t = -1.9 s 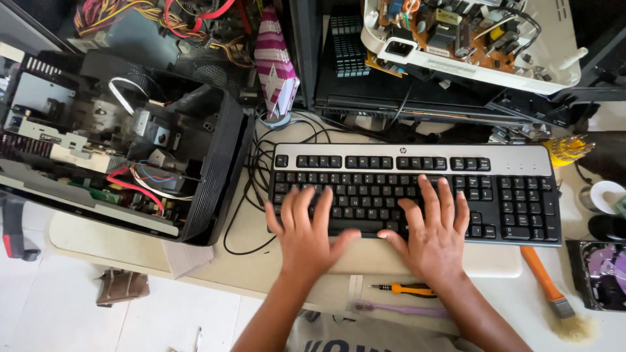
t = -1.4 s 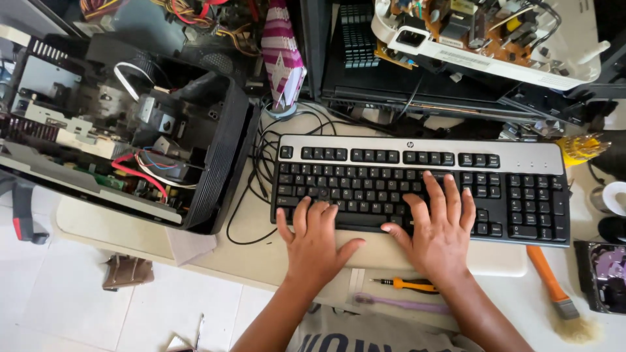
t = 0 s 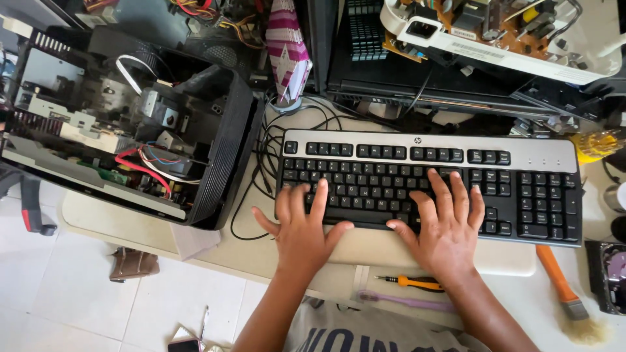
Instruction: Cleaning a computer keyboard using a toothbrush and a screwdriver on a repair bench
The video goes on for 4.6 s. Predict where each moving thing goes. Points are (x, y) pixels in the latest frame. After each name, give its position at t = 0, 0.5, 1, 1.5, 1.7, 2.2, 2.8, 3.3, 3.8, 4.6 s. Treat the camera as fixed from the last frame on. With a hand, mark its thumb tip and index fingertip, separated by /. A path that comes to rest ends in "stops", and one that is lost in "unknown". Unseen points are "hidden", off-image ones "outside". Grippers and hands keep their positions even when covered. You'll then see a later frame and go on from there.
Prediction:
left hand: (349, 224)/(322, 183) (370, 240)/(344, 204) (367, 235)/(348, 204) (359, 230)/(335, 188) (367, 230)/(350, 196) (364, 231)/(343, 201) (362, 233)/(326, 195) (343, 207)/(316, 160) (370, 244)/(351, 217) (368, 233)/(351, 219)
right hand: (387, 222)/(414, 195) (386, 221)/(415, 194) (386, 221)/(414, 195) (387, 221)/(416, 194) (386, 221)/(416, 194) (391, 228)/(414, 189) (368, 220)/(389, 174) (414, 212)/(445, 169) (392, 228)/(406, 189) (383, 231)/(389, 205)

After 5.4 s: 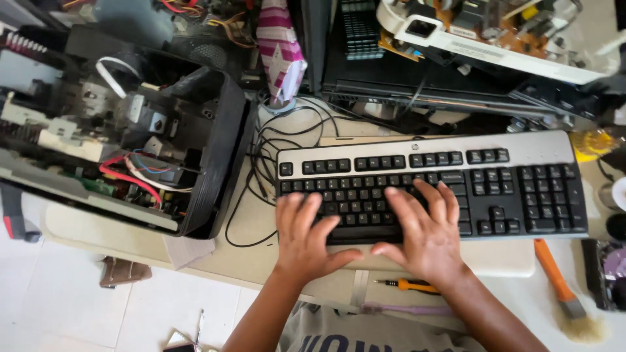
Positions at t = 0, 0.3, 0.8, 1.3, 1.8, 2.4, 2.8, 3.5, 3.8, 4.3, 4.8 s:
orange and black screwdriver: (412, 286) (412, 286) (412, 286) (412, 286) (412, 286) (412, 286) (412, 286) (412, 286) (412, 286) (411, 287) (478, 257)
left hand: (361, 257)/(336, 219) (347, 242)/(313, 206) (364, 236)/(336, 189) (336, 245)/(305, 209) (396, 248)/(379, 205) (380, 244)/(342, 198) (371, 234)/(338, 197) (376, 270)/(359, 222) (386, 269)/(369, 223) (393, 238)/(371, 196) (346, 217)/(326, 173)
right hand: (368, 252)/(389, 189) (381, 247)/(400, 195) (383, 244)/(399, 196) (384, 243)/(398, 196) (390, 232)/(395, 214) (378, 231)/(385, 202) (379, 232)/(384, 203) (384, 255)/(387, 224) (374, 270)/(381, 230) (419, 302)/(418, 284) (482, 269)/(488, 255)

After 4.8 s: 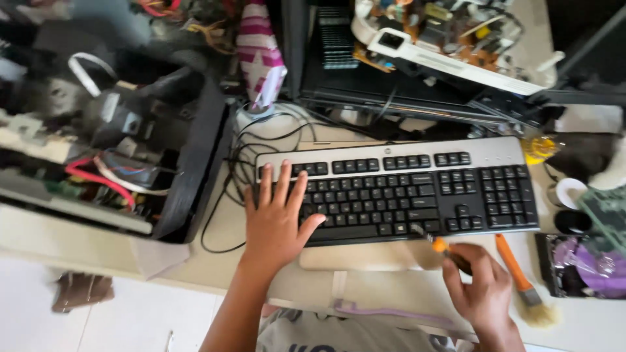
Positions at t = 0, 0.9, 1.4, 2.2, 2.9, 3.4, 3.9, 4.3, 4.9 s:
orange and black screwdriver: (447, 250) (457, 225) (457, 231) (475, 256) (492, 263) (471, 238) (471, 229) (446, 229) (427, 216)
left hand: (324, 217)/(304, 174) (407, 245)/(406, 186) (405, 247)/(414, 200) (419, 273)/(419, 218) (434, 249)/(421, 190) (426, 242)/(420, 220) (418, 247)/(413, 232) (409, 302)/(425, 237) (366, 255)/(364, 199)
right hand: (451, 261)/(455, 249) (453, 236)/(458, 221) (450, 239)/(455, 224) (470, 270)/(471, 253) (484, 278)/(484, 263) (458, 248)/(464, 240) (462, 236)/(464, 232) (441, 238)/(448, 228) (425, 228)/(431, 217)

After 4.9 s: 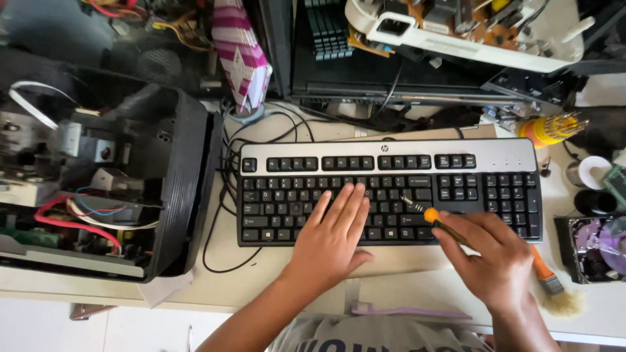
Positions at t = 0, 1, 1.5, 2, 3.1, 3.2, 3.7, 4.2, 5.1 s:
orange and black screwdriver: (439, 222) (463, 237) (458, 204) (518, 161) (537, 187) (535, 187) (534, 188) (572, 204) (569, 202)
left hand: (374, 258)/(368, 200) (371, 242)/(347, 190) (401, 256)/(396, 198) (380, 252)/(384, 201) (426, 247)/(442, 207) (438, 235)/(447, 210) (444, 238)/(451, 229) (434, 244)/(445, 233) (472, 266)/(453, 220)
right hand: (437, 229)/(442, 217) (458, 237)/(473, 226) (455, 212)/(480, 191) (528, 164)/(557, 145) (542, 193)/(574, 168) (540, 193)/(570, 170) (537, 194)/(571, 171) (589, 210)/outside (591, 210)/outside

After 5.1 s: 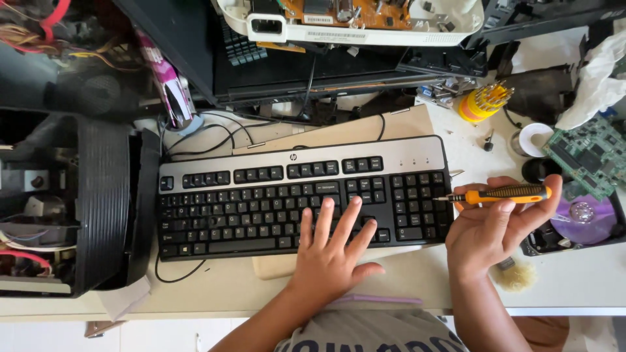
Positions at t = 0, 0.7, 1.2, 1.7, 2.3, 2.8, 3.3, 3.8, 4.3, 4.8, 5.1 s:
orange and black screwdriver: (495, 196) (468, 187) (531, 156) (496, 170) (470, 168) (484, 155) (458, 178) (477, 159) (492, 142) (476, 184) (460, 190)
left hand: (387, 271)/(372, 225) (231, 248)/(203, 215) (424, 247)/(430, 188) (423, 215)/(434, 170) (423, 209)/(434, 171) (424, 211)/(434, 173) (423, 213)/(430, 165) (423, 216)/(430, 169) (423, 211)/(436, 180) (422, 211)/(431, 179) (419, 209)/(429, 176)
right hand: (512, 203)/(554, 187) (478, 190)/(508, 163) (519, 159)/(616, 137) (483, 170)/(562, 148) (448, 167)/(485, 157) (466, 156)/(515, 132) (436, 167)/(446, 177) (456, 161)/(500, 143) (474, 147)/(521, 115) (454, 187)/(505, 177) (436, 184)/(467, 187)

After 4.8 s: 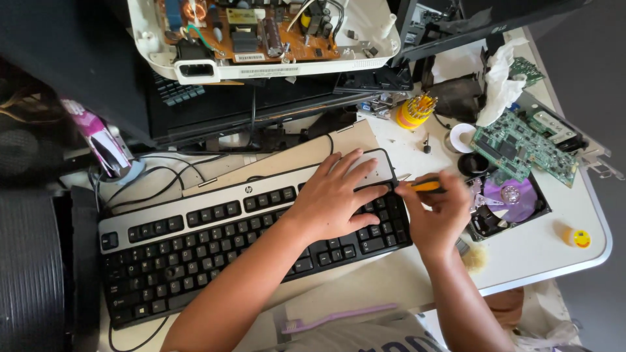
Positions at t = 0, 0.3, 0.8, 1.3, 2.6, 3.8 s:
orange and black screwdriver: (423, 186) (410, 195) (442, 202) (443, 205) (427, 213) (352, 227)
purple toothbrush: (341, 315) (341, 315) (341, 315) (341, 315) (341, 315) (325, 321)
small black keycap: hidden hidden (394, 189) (394, 189) (393, 188) (312, 151)
left hand: (379, 222)/(382, 190) (377, 220)/(380, 187) (379, 227)/(383, 183) (382, 223)/(390, 188) (389, 195)/(388, 185) (310, 157)/(317, 140)
right hand: (404, 192)/(445, 178) (388, 193)/(415, 192) (416, 194)/(459, 195) (406, 202)/(451, 201) (408, 211)/(432, 210) (351, 331)/(342, 323)

